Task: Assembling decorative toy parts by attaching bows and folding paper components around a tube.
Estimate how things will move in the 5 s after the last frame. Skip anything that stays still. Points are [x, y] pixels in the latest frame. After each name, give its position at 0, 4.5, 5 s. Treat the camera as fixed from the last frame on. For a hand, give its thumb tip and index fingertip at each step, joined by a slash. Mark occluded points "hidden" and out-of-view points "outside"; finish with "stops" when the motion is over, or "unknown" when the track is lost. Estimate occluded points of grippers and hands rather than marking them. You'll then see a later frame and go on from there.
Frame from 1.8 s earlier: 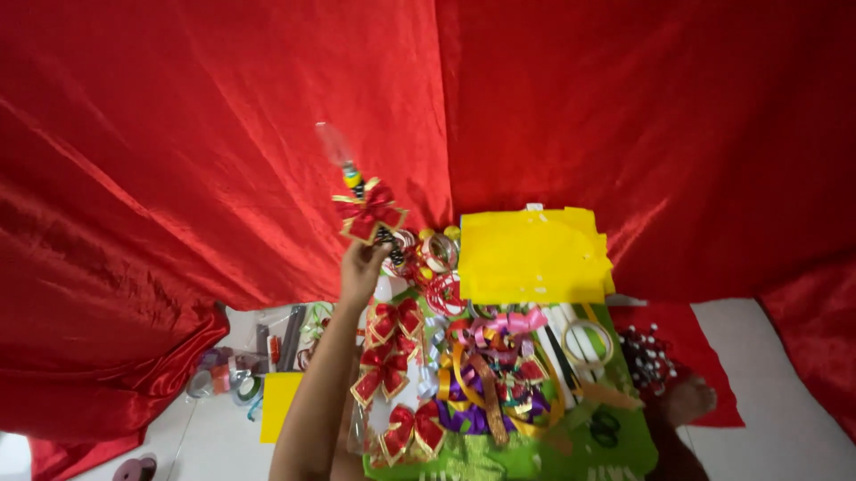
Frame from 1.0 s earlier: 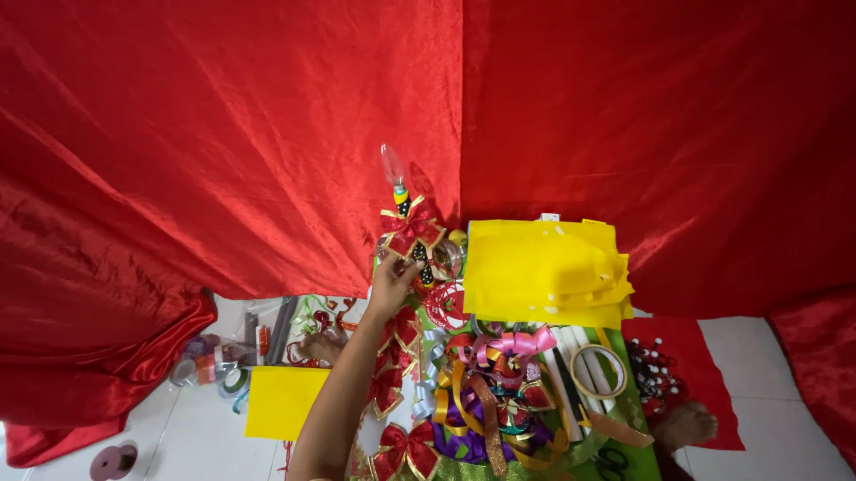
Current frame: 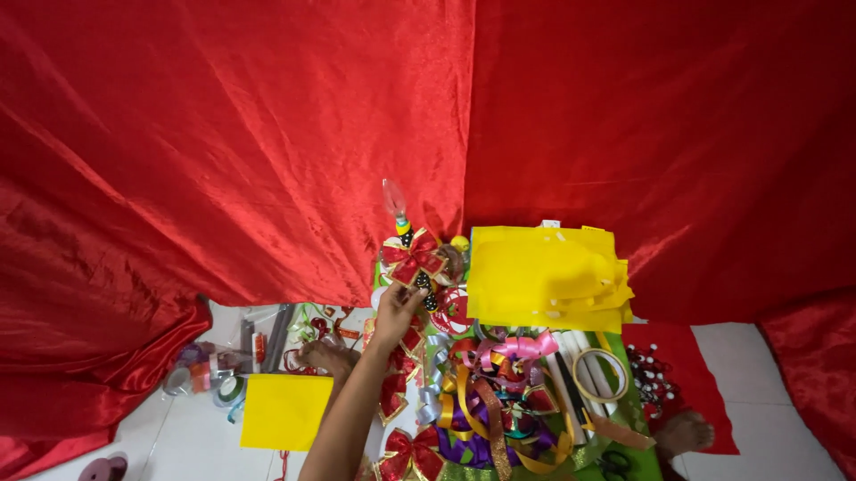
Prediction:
polka-dot toy candle with red bow and bulb: [412, 257] [448, 256] [448, 256]
left hand: [424, 292]/[416, 294] [359, 421]/[362, 410] outside

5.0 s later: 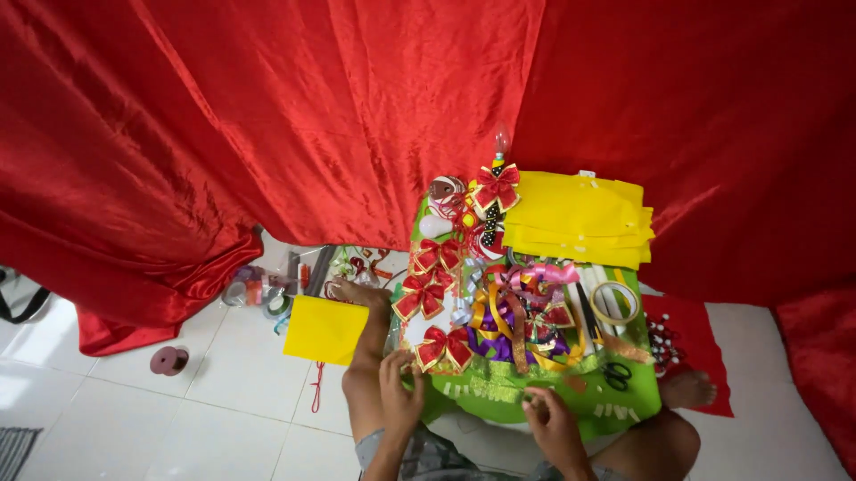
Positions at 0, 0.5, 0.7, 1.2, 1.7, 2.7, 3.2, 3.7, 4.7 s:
orange glitter ribbon strip: [627, 350] [627, 350] [627, 350] [627, 350] [627, 350] [627, 350] [616, 345] [611, 343] [609, 342]
left hand: [417, 368]/[412, 357] [424, 381]/[409, 350] [428, 382]/[411, 351] [428, 380]/[413, 349] [427, 381]/[412, 351] [425, 374]/[406, 346] [423, 370]/[407, 344] stops
right hand: [526, 403]/[525, 390] [542, 420]/[542, 409] [538, 422]/[535, 412] [543, 425]/[542, 412] [603, 374]/[601, 364] [587, 371]/[589, 363] [604, 336]/[652, 308] [641, 328]/[639, 305] [623, 328]/[632, 330]

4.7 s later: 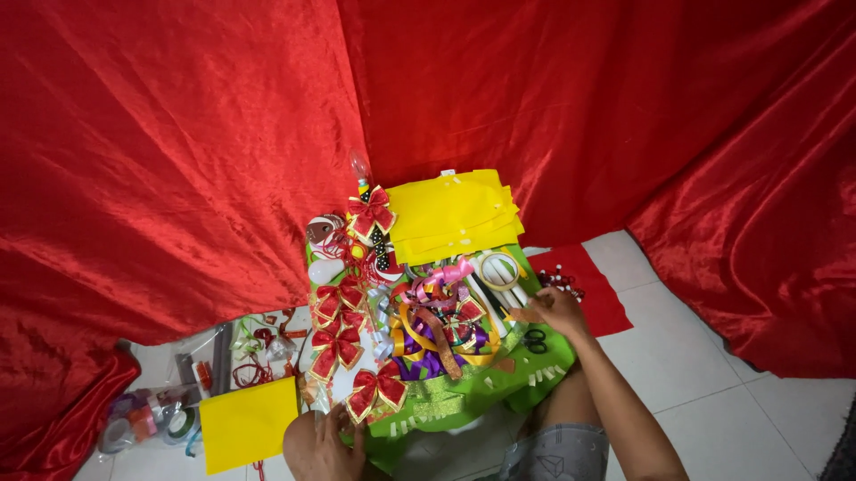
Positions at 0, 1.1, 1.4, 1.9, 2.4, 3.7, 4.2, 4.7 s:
white tube: [508, 282] [519, 292] [520, 292] [522, 287] [532, 287] [429, 399] [426, 428] [427, 424]
orange glitter ribbon strip: [523, 314] [500, 325] stops
left hand: [363, 420]/[342, 404] [365, 420]/[342, 403] [364, 421]/[343, 405] [364, 423]/[342, 404] [365, 422]/[342, 404] [416, 428]/[409, 398] [420, 427]/[428, 405] [414, 417]/[427, 399]
right hand: [528, 299]/[536, 296] [533, 302]/[536, 292] [531, 311]/[533, 305] [535, 313]/[536, 295] [556, 317]/[555, 301] [478, 437]/[468, 420] [469, 452]/[449, 469] [473, 450]/[452, 476]

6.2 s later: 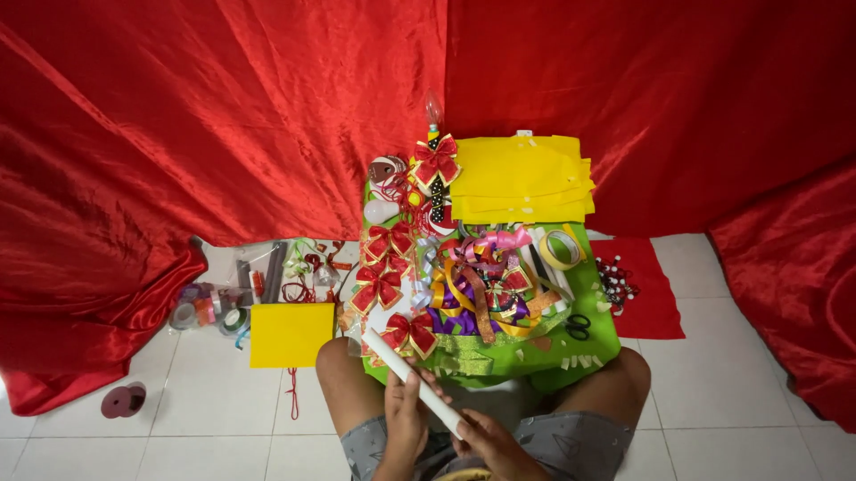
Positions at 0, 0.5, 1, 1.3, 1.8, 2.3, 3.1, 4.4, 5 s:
white tube: [415, 383] [411, 375] [431, 329] [438, 324] [430, 335] [443, 360] [421, 374] [373, 372] [375, 371]
yellow sheet: [523, 176] [523, 176] [523, 176] [523, 176] [523, 176] [523, 176] [523, 176] [520, 176] [530, 154]
left hand: [414, 375]/[416, 361] [412, 365]/[413, 354] [436, 323]/[436, 311] [439, 308]/[447, 302] [425, 321]/[439, 307] [439, 349]/[445, 331] [413, 355]/[424, 341] [382, 372]/[385, 361] [386, 374]/[387, 360]
right hand: [457, 418]/[448, 430] [443, 403]/[429, 406] [464, 374]/[456, 386] [466, 372]/[454, 379] [452, 385]/[447, 378] [464, 397]/[455, 402] [456, 415]/[437, 414] [536, 187]/[544, 181] [556, 158]/[565, 140]

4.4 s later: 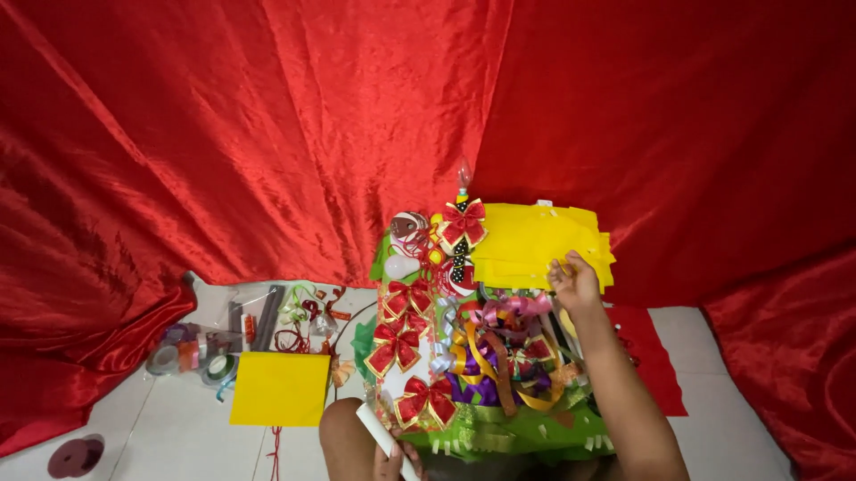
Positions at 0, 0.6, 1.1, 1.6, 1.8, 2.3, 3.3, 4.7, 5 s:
white tube: [387, 442] [388, 441] [403, 450] [449, 422] [451, 429] [452, 435] [442, 433] [497, 474] [488, 458]
yellow sheet: [546, 244] [563, 228] [585, 331] [534, 441] [530, 442] [534, 457] [541, 456] outside outside
left hand: [397, 443]/[400, 429] [401, 445]/[401, 429] [443, 451]/[434, 454] [488, 417]/[479, 390] [494, 421]/[481, 410] [499, 433]/[484, 426] [491, 430]/[478, 426] [515, 478]/[506, 478] outside
right hand: [565, 257]/[570, 252] [593, 235]/[600, 218] [616, 326]/[613, 327] [567, 427]/[570, 422] [567, 435]/[574, 419] [559, 425]/[562, 431] [570, 418]/[561, 409] [530, 455]/[526, 453] [528, 460]/[525, 458]

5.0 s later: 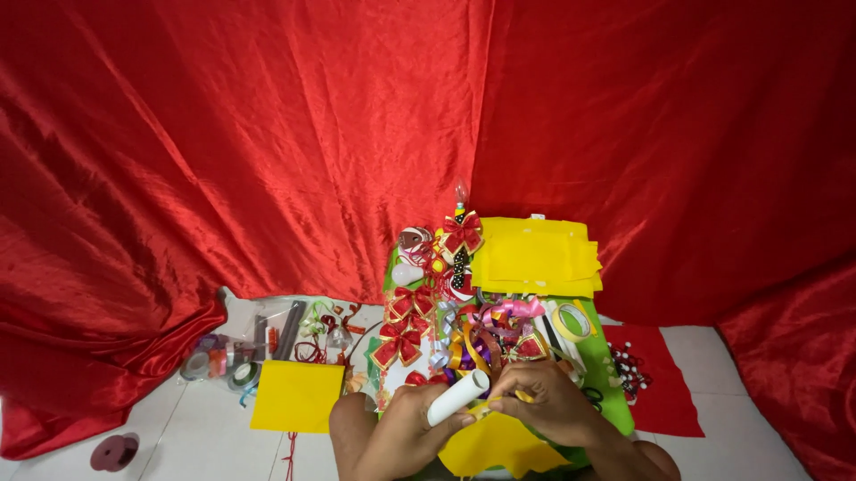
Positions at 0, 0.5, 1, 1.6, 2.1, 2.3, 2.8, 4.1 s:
white tube: [455, 400] [447, 389] [457, 397] [459, 404] [459, 404] [454, 383] [418, 358] [502, 384]
yellow sheet: [498, 442] [469, 432] [485, 435] [483, 454] [485, 456] [495, 439] [508, 385] [517, 353]
left hand: [474, 417]/[455, 419] [473, 411]/[462, 415] [485, 421]/[467, 423] [487, 438]/[469, 438] [485, 447]/[465, 444] [487, 412]/[467, 411] [460, 380]/[448, 340] [507, 394]/[500, 361]
right hand: [488, 402]/[488, 403] [483, 395]/[476, 398] [485, 397]/[478, 401] [496, 419]/[493, 425] [502, 424]/[504, 431] [506, 398]/[503, 403] [527, 372]/[515, 366] [529, 374]/[510, 359]

